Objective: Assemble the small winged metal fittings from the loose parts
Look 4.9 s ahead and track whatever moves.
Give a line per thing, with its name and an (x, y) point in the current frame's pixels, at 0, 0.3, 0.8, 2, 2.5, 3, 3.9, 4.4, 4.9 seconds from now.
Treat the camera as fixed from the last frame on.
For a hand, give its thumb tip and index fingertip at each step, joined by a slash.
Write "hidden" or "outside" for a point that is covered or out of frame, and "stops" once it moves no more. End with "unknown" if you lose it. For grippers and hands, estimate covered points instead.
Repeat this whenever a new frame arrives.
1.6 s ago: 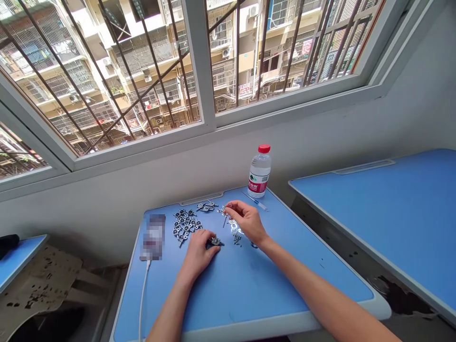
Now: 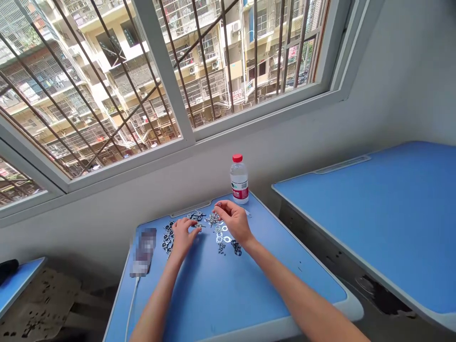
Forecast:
winged metal fitting: hidden hidden (173, 238) (196, 260) stops
left hand: (198, 228)/(198, 226) (198, 225)/(199, 224) (172, 235)/(178, 234) (195, 267)/(201, 259) (194, 265)/(204, 251) (193, 266)/(204, 250) (192, 265)/(201, 255) (193, 265)/(198, 259) (193, 265)/(196, 260)
right hand: (213, 206)/(215, 208) (214, 205)/(215, 209) (213, 207)/(214, 209) (213, 207)/(215, 209) (222, 209)/(221, 211) (216, 224)/(215, 224) (207, 251)/(206, 257) (209, 248)/(201, 251) (206, 251)/(203, 256)

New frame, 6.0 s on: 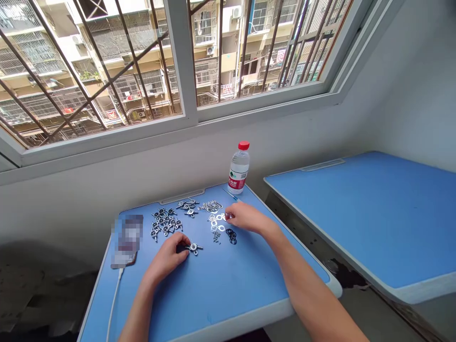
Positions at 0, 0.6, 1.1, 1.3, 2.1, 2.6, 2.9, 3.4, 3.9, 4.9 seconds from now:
small screwdriver: hidden hidden (210, 225) (204, 229) (206, 232) (207, 234) (226, 209) hidden hidden (201, 243)
black gasket ring: hidden (230, 231) (208, 229) (198, 234) (195, 245) hidden hidden hidden hidden hidden
thin silver ring: hidden hidden hidden hidden hidden hidden hidden hidden (219, 224) (190, 244)
left hand: (185, 253)/(189, 247) (187, 252)/(190, 247) (187, 252)/(190, 248) (187, 253)/(190, 248) (187, 252)/(190, 248) (186, 251)/(191, 247) (187, 249)/(190, 246) (186, 249)/(190, 246) (186, 248)/(190, 246) (188, 236)/(187, 252)
right hand: (233, 220)/(230, 225) (234, 231)/(234, 229) (210, 226)/(208, 233) (199, 233)/(195, 235) (202, 238)/(195, 244) (202, 234)/(199, 239) (224, 212)/(221, 216) (224, 229)/(223, 227) (226, 227)/(226, 227) (195, 240)/(187, 244)

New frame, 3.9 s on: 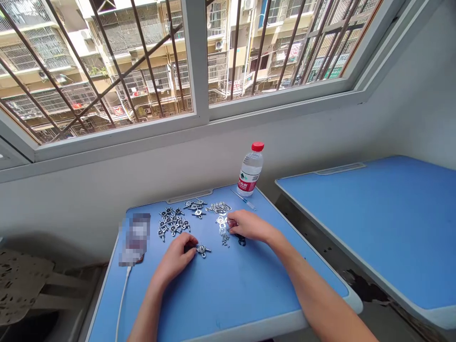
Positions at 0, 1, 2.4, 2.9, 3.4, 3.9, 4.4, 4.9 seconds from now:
small screwdriver: hidden (211, 246) (206, 235) (208, 236) (210, 242) (210, 244) hidden hidden
thin silver ring: (228, 226) (199, 246) hidden hidden hidden hidden hidden hidden
left hand: (194, 250)/(198, 248) (197, 239)/(195, 255) (200, 260)/(197, 228) (199, 253)/(200, 234) (196, 254)/(198, 248) (202, 254)/(202, 252) stops
right hand: (235, 230)/(235, 230) (204, 243)/(197, 247) (206, 236)/(203, 240) (208, 237)/(203, 242) (208, 243)/(202, 249) (215, 242)/(206, 249) (216, 250)/(214, 254) (216, 251)/(214, 254)

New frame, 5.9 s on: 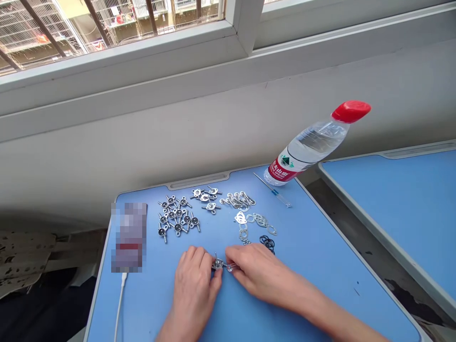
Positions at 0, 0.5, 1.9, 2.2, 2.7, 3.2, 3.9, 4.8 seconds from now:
small screwdriver: hidden (255, 234) hidden hidden hidden hidden hidden (222, 253)
right hand: (240, 266)/(238, 272) (250, 231)/(248, 239) (260, 237)/(261, 246) (258, 237)/(261, 247) (235, 261)/(228, 265) (232, 260)/(229, 271) (231, 259)/(227, 268) (225, 264)/(232, 268)

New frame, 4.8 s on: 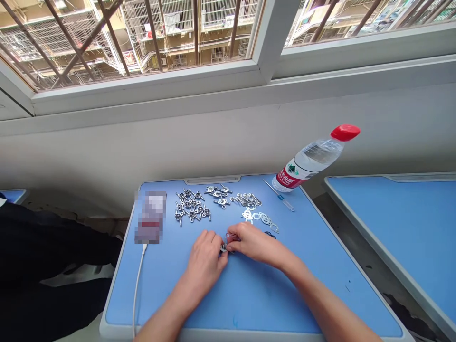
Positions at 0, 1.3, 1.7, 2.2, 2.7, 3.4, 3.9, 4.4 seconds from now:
small screwdriver: (229, 237) (247, 228) (240, 237) (236, 240) stops
right hand: (231, 247)/(238, 249) (240, 214)/(239, 231) (237, 231)/(238, 237) (238, 239)/(238, 246) (235, 240)/(221, 237) (240, 239)/(222, 231) (239, 240)/(221, 234) (237, 241)/(225, 239)

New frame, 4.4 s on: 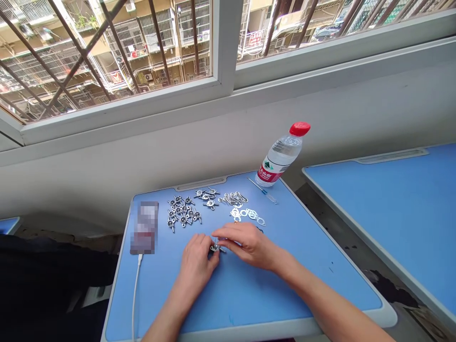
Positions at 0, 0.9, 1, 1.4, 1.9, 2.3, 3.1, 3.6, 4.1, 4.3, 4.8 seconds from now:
small screwdriver: (219, 240) (220, 241) (221, 240) (222, 240) (220, 240) (220, 239) (217, 239) (219, 240) (225, 237) (224, 231) (223, 225)
left hand: (210, 249)/(213, 252) (211, 249)/(213, 251) (211, 250)/(213, 252) (211, 250)/(212, 252) (210, 248)/(211, 250) (211, 248)/(212, 250) (209, 248)/(211, 251) (209, 249)/(210, 252) (211, 250)/(211, 247) (211, 256)/(210, 257) (203, 250)/(218, 236)
right hand: (221, 239)/(212, 239) (223, 237)/(210, 235) (222, 238)/(214, 239) (218, 243)/(218, 245) (218, 242)/(218, 244) (219, 241)/(220, 243) (222, 240)/(210, 239) (218, 242)/(215, 245) (220, 239)/(219, 244) (221, 229)/(218, 233) (228, 217)/(222, 215)

